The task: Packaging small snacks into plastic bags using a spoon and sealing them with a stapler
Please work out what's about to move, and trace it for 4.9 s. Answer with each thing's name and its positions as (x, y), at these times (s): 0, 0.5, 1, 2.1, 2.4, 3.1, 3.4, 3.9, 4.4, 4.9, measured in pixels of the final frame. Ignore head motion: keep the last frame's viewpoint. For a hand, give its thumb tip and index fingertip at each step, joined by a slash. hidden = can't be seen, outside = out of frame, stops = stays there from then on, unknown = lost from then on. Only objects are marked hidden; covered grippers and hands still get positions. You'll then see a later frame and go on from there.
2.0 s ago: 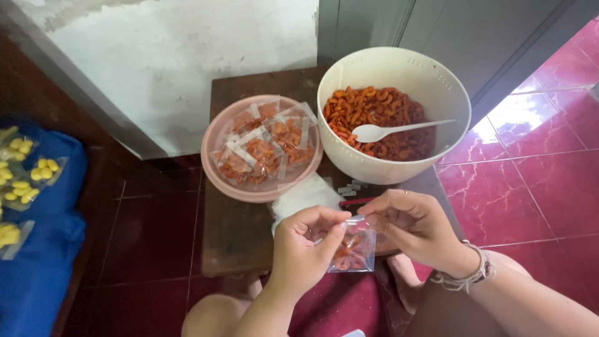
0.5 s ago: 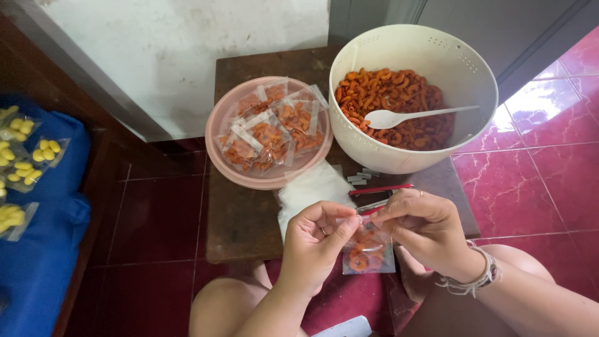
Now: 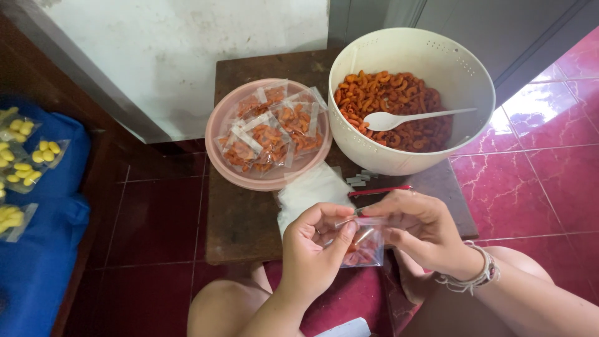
small clear bag of orange snacks: (359, 243) (358, 241) (352, 241) (348, 229) (343, 234) (343, 235) (325, 226) (329, 229) (343, 236) (344, 233)
red stapler: (382, 198) (382, 198) (382, 198) (382, 198) (382, 198) (382, 198) (376, 211) (375, 201) (400, 205) (401, 208)
left hand: (354, 224)/(352, 217) (359, 227)/(351, 215) (347, 218)/(346, 217) (368, 238)/(352, 210) (372, 231)/(358, 212) (380, 245)/(357, 215) (352, 228)/(332, 202) (357, 234)/(339, 208) (372, 246)/(359, 225) (370, 239)/(361, 226)
right hand: (381, 230)/(365, 213) (371, 225)/(363, 220) (369, 226)/(370, 228) (370, 213)/(376, 220) (369, 218)/(374, 225) (364, 217)/(362, 222) (369, 212)/(366, 192) (382, 209)/(373, 192) (371, 223)/(380, 208) (370, 213)/(376, 205)

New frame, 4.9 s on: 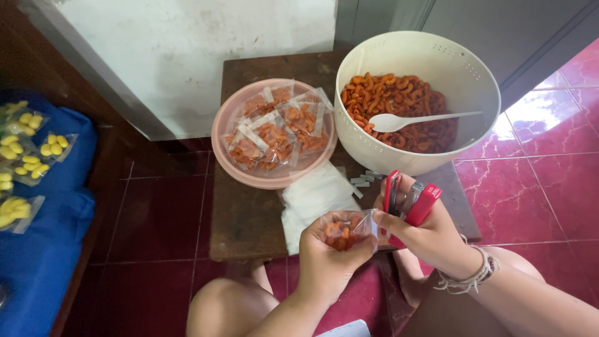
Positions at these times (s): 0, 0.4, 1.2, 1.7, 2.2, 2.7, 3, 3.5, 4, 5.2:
small clear bag of orange snacks: (348, 231) (352, 231) (344, 223) (344, 223) (352, 231) (353, 236) (351, 233) (344, 230) (335, 223) (329, 219)
red stapler: (409, 204) (414, 205) (420, 192) (396, 212) (391, 219) (390, 227) (390, 223) (386, 209) (383, 203) (382, 211)
left hand: (374, 239)/(365, 224) (381, 238)/(369, 215) (372, 233)/(358, 216) (373, 234)/(354, 208) (380, 238)/(362, 215) (381, 242)/(369, 230) (378, 242)/(365, 224) (372, 235)/(359, 221) (362, 228)/(347, 218) (353, 220)/(337, 208)
right hand: (375, 212)/(381, 204) (377, 211)/(389, 205) (388, 199)/(392, 192) (404, 191)/(383, 193) (396, 196)/(386, 211) (398, 203)/(399, 218) (393, 196)/(389, 213) (371, 224)/(377, 203) (364, 224)/(379, 188) (382, 206)/(380, 213)

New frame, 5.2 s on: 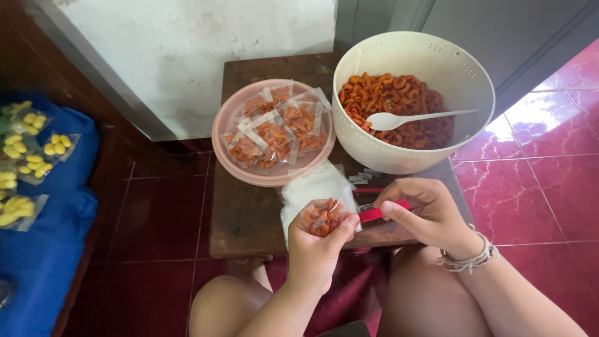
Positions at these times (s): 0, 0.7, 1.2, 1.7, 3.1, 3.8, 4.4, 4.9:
small clear bag of orange snacks: (330, 217) (333, 226) (328, 230) (327, 221) (332, 210) (334, 209) (343, 215) (347, 211)
red stapler: (382, 205) (373, 233) (373, 233) (373, 233) (387, 208) (384, 213) (374, 226) (379, 215)
left hand: (353, 218)/(338, 207) (357, 230)/(342, 219) (362, 234)/(344, 232) (357, 231)/(342, 211) (358, 223)/(347, 200) (355, 228)/(344, 210) (360, 230)/(354, 213) (347, 223)/(344, 206)
right hand: (382, 204)/(380, 211) (388, 235)/(377, 246) (347, 237)/(351, 240) (341, 206)/(345, 211) (375, 207)/(361, 186) (403, 197)/(367, 215) (373, 207)/(390, 221) (380, 197)/(396, 213)

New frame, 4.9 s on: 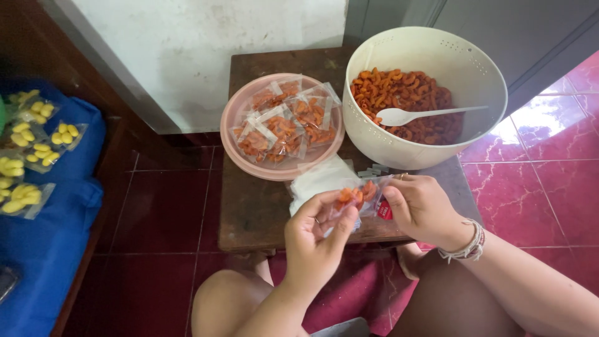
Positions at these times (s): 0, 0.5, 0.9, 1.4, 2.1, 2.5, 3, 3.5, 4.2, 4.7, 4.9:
small clear bag of orange snacks: (355, 200) (344, 192) (351, 193) (356, 209) (348, 212) (316, 197) (269, 111) (278, 96) (274, 105) stops
red stapler: (386, 207) (388, 209) (401, 212) (382, 199) stops
left hand: (355, 212)/(352, 196) (332, 199)/(332, 197) (337, 199)/(333, 200) (362, 214)/(355, 212) (353, 210)/(345, 211) (331, 192)/(318, 194) (276, 109)/(253, 93) (292, 128)/(284, 113) (333, 211)/(325, 196) (314, 189)/(323, 176) (318, 196)/(323, 185)
right hand: (387, 189)/(402, 206) (362, 225)/(386, 195) (394, 200)/(373, 173) (363, 211)/(359, 209) (353, 212)/(355, 208) (359, 208)/(357, 200) (361, 213)/(356, 208) (355, 206)/(347, 200) (352, 202)/(345, 196) (363, 186)/(362, 185) (360, 196)/(364, 192)

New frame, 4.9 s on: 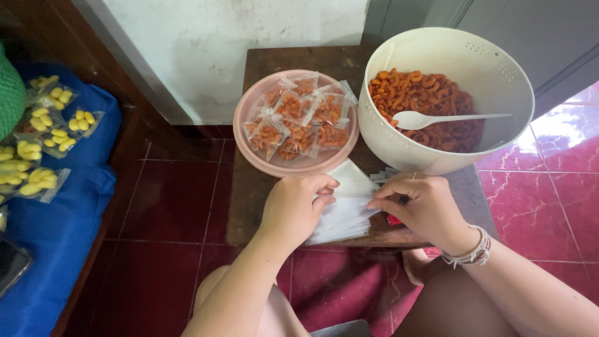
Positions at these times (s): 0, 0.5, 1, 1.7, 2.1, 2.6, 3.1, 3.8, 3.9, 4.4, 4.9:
small clear plastic bag: (349, 206) (354, 197) (360, 185) (354, 176) (352, 183) (351, 185) (361, 194) (375, 204) (374, 205) (357, 185) (366, 194)
white plastic spoon: (436, 118) (436, 118) (436, 118) (436, 118) (436, 118) (436, 118) (436, 118) (436, 118) (436, 118) (436, 118) (442, 86)
left hand: (330, 198)/(336, 188) (329, 208)/(329, 193) (339, 218)/(328, 194) (357, 181)/(351, 170) (357, 176)/(346, 170) (358, 177)/(349, 175) (376, 212)/(370, 180) (372, 206)/(367, 199) (373, 206)/(368, 200) (351, 188)/(347, 178) (361, 197)/(358, 190)
right hand: (373, 202)/(377, 198) (383, 192)/(384, 187) (393, 178)/(396, 176) (377, 197)/(374, 197) (370, 225)/(369, 179) (386, 200)/(375, 192) (384, 198)/(382, 195) (377, 207)/(375, 197) (378, 208)/(376, 197) (464, 125)/(464, 141) (476, 91)/(460, 88)

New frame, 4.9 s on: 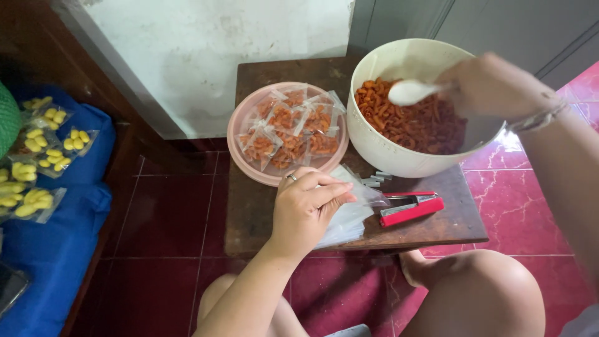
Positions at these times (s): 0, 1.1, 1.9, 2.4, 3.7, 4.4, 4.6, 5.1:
small clear plastic bag: (360, 193) (350, 180) (349, 172) (350, 166) (347, 172) stops
white plastic spoon: (426, 90) (420, 93) (430, 117) (444, 117) (358, 166) (384, 142) (391, 153) (383, 148)
spoonful of orange snacks: hidden (397, 97) (406, 126) (418, 125) (343, 177) (341, 181) (343, 185) (336, 182)
left hand: (356, 196)/(353, 189) (343, 185)/(340, 176) (346, 180)/(338, 168) (347, 176)/(345, 167) (350, 179)/(348, 161) (345, 184)/(341, 153) (345, 185)/(339, 153) (348, 191)/(343, 156)
right hand: (457, 93)/(443, 91) (443, 91)/(431, 96) (449, 116)/(442, 117) (464, 110)/(461, 104) (391, 154)/(392, 164) (416, 130)/(409, 135) (422, 141)/(414, 145) (413, 136)/(406, 140)

